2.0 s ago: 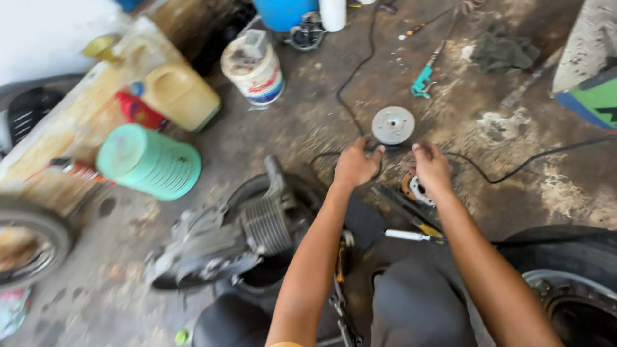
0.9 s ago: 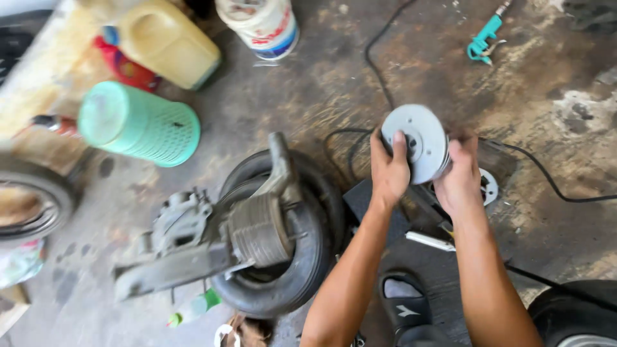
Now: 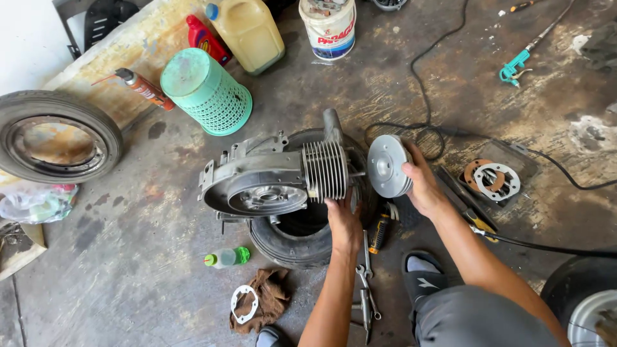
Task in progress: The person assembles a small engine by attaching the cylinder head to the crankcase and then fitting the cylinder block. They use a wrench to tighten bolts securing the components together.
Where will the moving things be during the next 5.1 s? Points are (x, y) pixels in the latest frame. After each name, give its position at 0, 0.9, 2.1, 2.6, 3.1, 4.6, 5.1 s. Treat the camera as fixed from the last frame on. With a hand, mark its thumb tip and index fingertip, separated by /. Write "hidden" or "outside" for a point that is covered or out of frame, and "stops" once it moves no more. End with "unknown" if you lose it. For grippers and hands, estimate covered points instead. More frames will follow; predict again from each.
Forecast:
round finned cylinder head: (389, 166) (366, 167) (363, 166) stops
left hand: (324, 196)/(331, 184) (303, 183)/(304, 196) (306, 181)/(304, 203) (305, 181)/(303, 204) (306, 179)/(303, 202) (305, 177)/(303, 202) (308, 171)/(304, 198)
right hand: (403, 161)/(401, 135) (374, 163)/(374, 140) (366, 164)/(370, 140) (363, 169)/(368, 139) (362, 165)/(368, 137) (351, 165)/(358, 136) (346, 168)/(357, 136)

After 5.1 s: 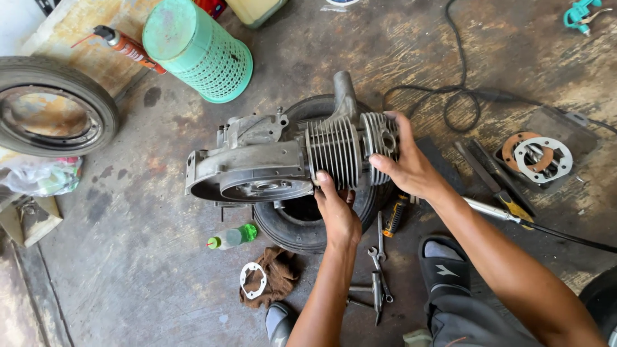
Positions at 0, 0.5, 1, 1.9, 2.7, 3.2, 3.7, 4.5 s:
left hand: (317, 161)/(315, 182) (317, 167)/(314, 185) (321, 165)/(319, 185) (291, 146)/(282, 147) (272, 145)/(280, 139) (273, 140)/(280, 136) (282, 139)/(283, 143) (303, 136)/(280, 142)
right hand: (364, 156)/(380, 109) (360, 157)/(376, 113) (366, 157)/(378, 112) (364, 159)/(365, 111) (363, 146)/(370, 105) (382, 152)/(372, 102) (360, 192)/(365, 114) (357, 191)/(364, 115)

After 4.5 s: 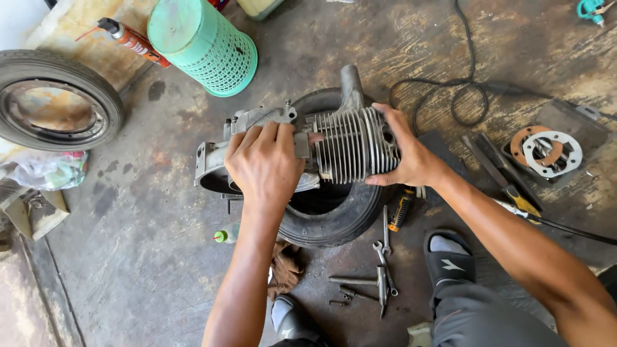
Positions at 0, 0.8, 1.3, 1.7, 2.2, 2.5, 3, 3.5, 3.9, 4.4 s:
round finned cylinder head: (381, 142) (382, 129) (384, 131) (375, 138) (367, 140) (363, 147) (342, 173) (329, 182) (321, 185) (291, 198)
engine crankcase with finned cylinder: (288, 152) (291, 143) (292, 143) (285, 156) (278, 157) (278, 166) (271, 171) (255, 173) (247, 176) (234, 171)
left hand: (310, 131)/(287, 137) (302, 112)/(285, 113) (313, 115)/(286, 111) (311, 121)/(281, 113) (292, 131)/(268, 120) (275, 146)/(251, 143) (244, 152)/(228, 156) (225, 158)/(216, 163) (215, 162)/(207, 169) (186, 163)/(188, 166)
right hand: (366, 186)/(372, 108) (425, 81)/(426, 71) (441, 93)/(423, 83) (458, 5)/(434, 12) (440, 78)/(445, 73) (395, 134)/(378, 130) (368, 156)/(356, 137) (357, 168)/(346, 144) (352, 172)/(338, 149) (326, 188)/(314, 163)

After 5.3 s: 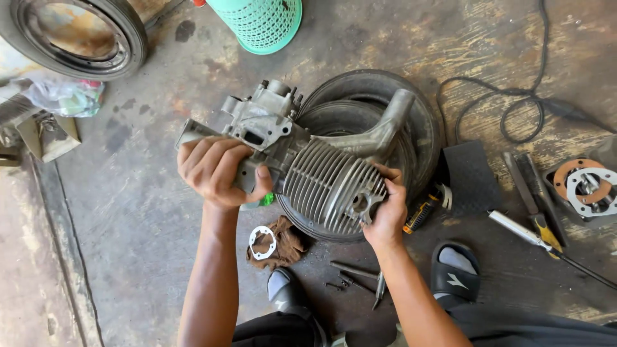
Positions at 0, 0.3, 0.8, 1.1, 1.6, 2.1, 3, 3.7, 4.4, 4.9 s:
round finned cylinder head: (358, 199) (360, 202) (372, 206) (376, 209) (385, 210) (352, 196) (375, 212) (379, 218) (369, 222) (353, 203)
engine crankcase with finned cylinder: (272, 143) (267, 142) (265, 147) (261, 148) (264, 148) (307, 95) (317, 114) (306, 101) (315, 106) (349, 75)
left hand: (267, 166)/(250, 159) (268, 176)/(249, 148) (228, 174)/(219, 161) (256, 176)/(224, 164) (261, 183)/(239, 163) (264, 80)/(282, 69) (287, 139)/(277, 117) (301, 127)/(287, 108) (260, 127)/(271, 111) (303, 78)/(315, 69)
right hand: (388, 182)/(377, 171) (390, 182)/(377, 171) (397, 186)/(389, 175) (400, 187)/(392, 177) (409, 175)/(391, 179) (390, 184)/(373, 165) (353, 225)/(360, 209) (430, 193)/(424, 180) (385, 149)/(395, 138) (399, 135)/(412, 128)

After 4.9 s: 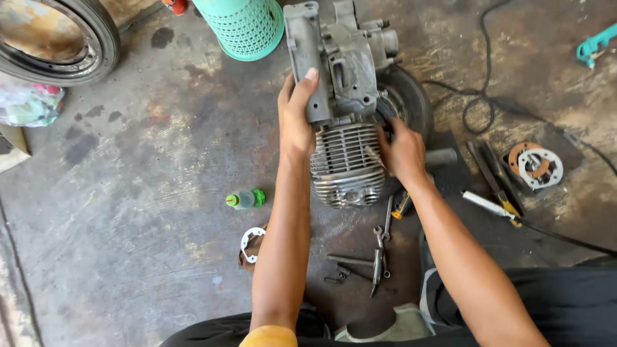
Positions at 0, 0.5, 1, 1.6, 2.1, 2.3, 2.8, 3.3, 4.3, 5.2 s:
round finned cylinder head: (349, 189) (339, 186) (351, 196) (349, 236) (329, 241) (335, 247) (363, 203) (370, 203) (357, 204) (353, 206)
engine crankcase with finned cylinder: (340, 77) (326, 83) (329, 83) (306, 118) (291, 126) (287, 133) (329, 101) (337, 105) (329, 115) (317, 114)
left hand: (315, 74)/(315, 69) (304, 84)/(304, 68) (316, 88)/(310, 76) (292, 130)/(283, 119) (285, 147)/(269, 130) (278, 147)/(265, 135) (316, 98)/(294, 104) (321, 94)/(307, 91) (321, 156)/(296, 148) (295, 181)/(293, 154)
right hand: (379, 129)/(387, 124) (344, 132)/(352, 123) (359, 144)/(352, 143) (332, 142)/(328, 143) (331, 164)/(330, 159) (330, 139)/(313, 149) (358, 125)/(355, 125) (368, 155)/(369, 139) (360, 176)/(358, 146) (348, 162)/(349, 125)

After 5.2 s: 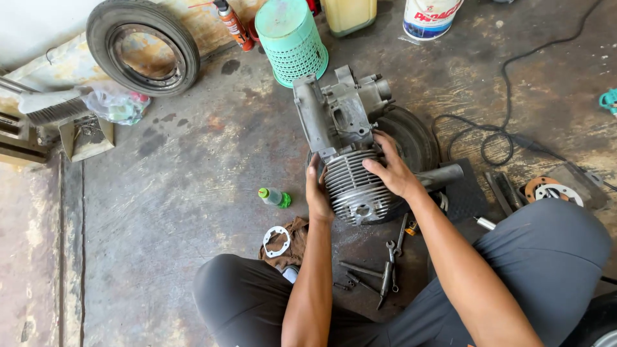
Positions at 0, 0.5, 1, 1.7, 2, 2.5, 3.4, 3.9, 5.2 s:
round finned cylinder head: (362, 204) (364, 184) (362, 129) (375, 91) (372, 88) (380, 89) (397, 92) (350, 72) (349, 120)
engine crankcase with finned cylinder: (342, 120) (355, 98) (358, 69) (406, 147) (405, 143) (404, 146) (358, 38) (380, 124) (339, 65)
left hand: (314, 169)/(318, 152) (328, 139)/(334, 126) (321, 81)/(336, 88) (332, 60)/(360, 63) (329, 62)/(355, 63) (330, 62)/(351, 67) (342, 64)/(358, 69) (319, 64)/(320, 51) (299, 95)/(326, 92)
right hand: (363, 165)/(369, 136) (374, 134)/(378, 120) (379, 70)/(384, 84) (404, 50)/(389, 66) (401, 47)/(385, 60) (405, 48)/(390, 60) (422, 47)/(404, 60) (390, 18)/(357, 47) (368, 77)/(379, 79)

